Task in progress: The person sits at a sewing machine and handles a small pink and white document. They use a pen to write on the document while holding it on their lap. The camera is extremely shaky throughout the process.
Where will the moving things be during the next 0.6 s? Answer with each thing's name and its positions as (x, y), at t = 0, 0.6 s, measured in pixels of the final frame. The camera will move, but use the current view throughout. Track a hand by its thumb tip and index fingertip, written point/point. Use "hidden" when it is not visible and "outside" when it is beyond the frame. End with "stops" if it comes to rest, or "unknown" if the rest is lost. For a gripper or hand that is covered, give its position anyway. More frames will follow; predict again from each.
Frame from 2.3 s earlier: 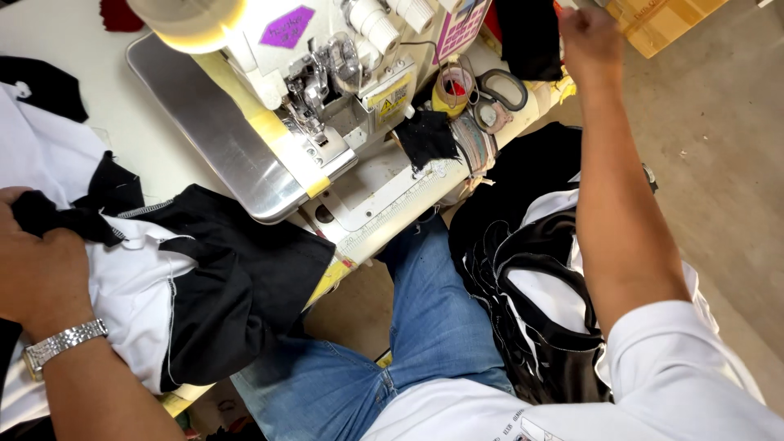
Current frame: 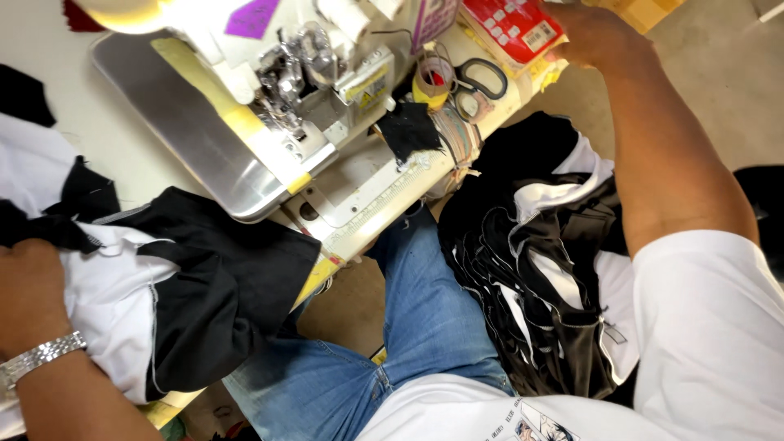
left hand: (22, 249)/(23, 266) (14, 251)/outside
right hand: (553, 55)/outside (543, 51)/(546, 15)

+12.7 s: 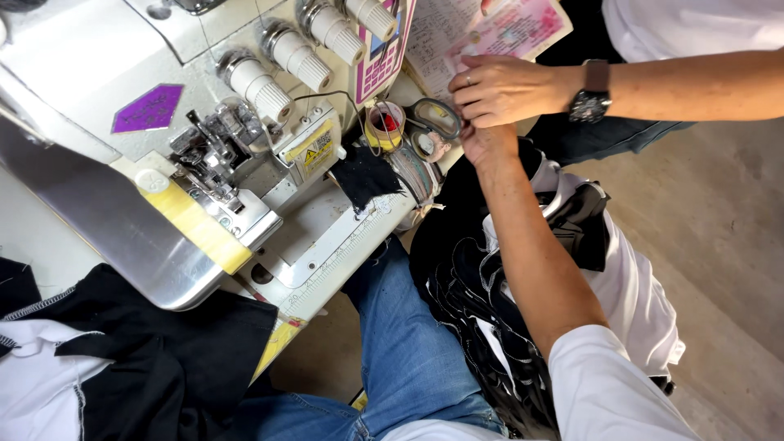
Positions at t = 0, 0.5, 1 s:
right hand: (458, 68)/(463, 72) (480, 125)/(469, 122) (470, 183)/(459, 163)

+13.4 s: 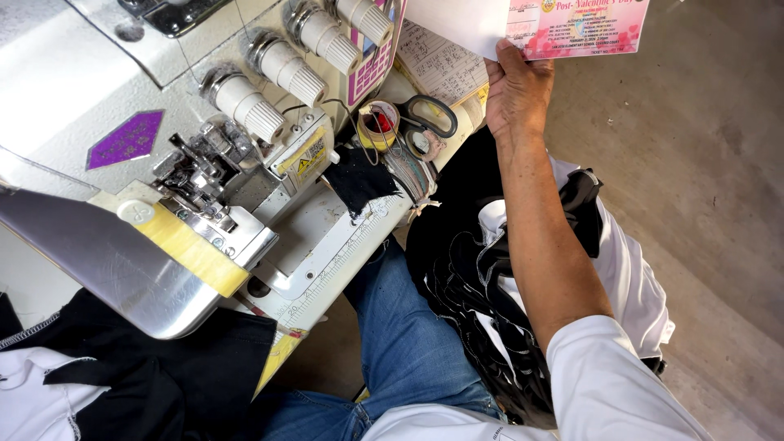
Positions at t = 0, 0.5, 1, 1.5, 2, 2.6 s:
pink and white ticket booklet: (557, 25) (548, 27) (576, 154) (398, 277) (357, 299) (371, 289)
right hand: (500, 39)/(518, 28) (511, 37)/(518, 31) (532, 183)/(551, 150) (398, 286)/(396, 260) (394, 266)/(392, 245) (401, 266)/(400, 240)

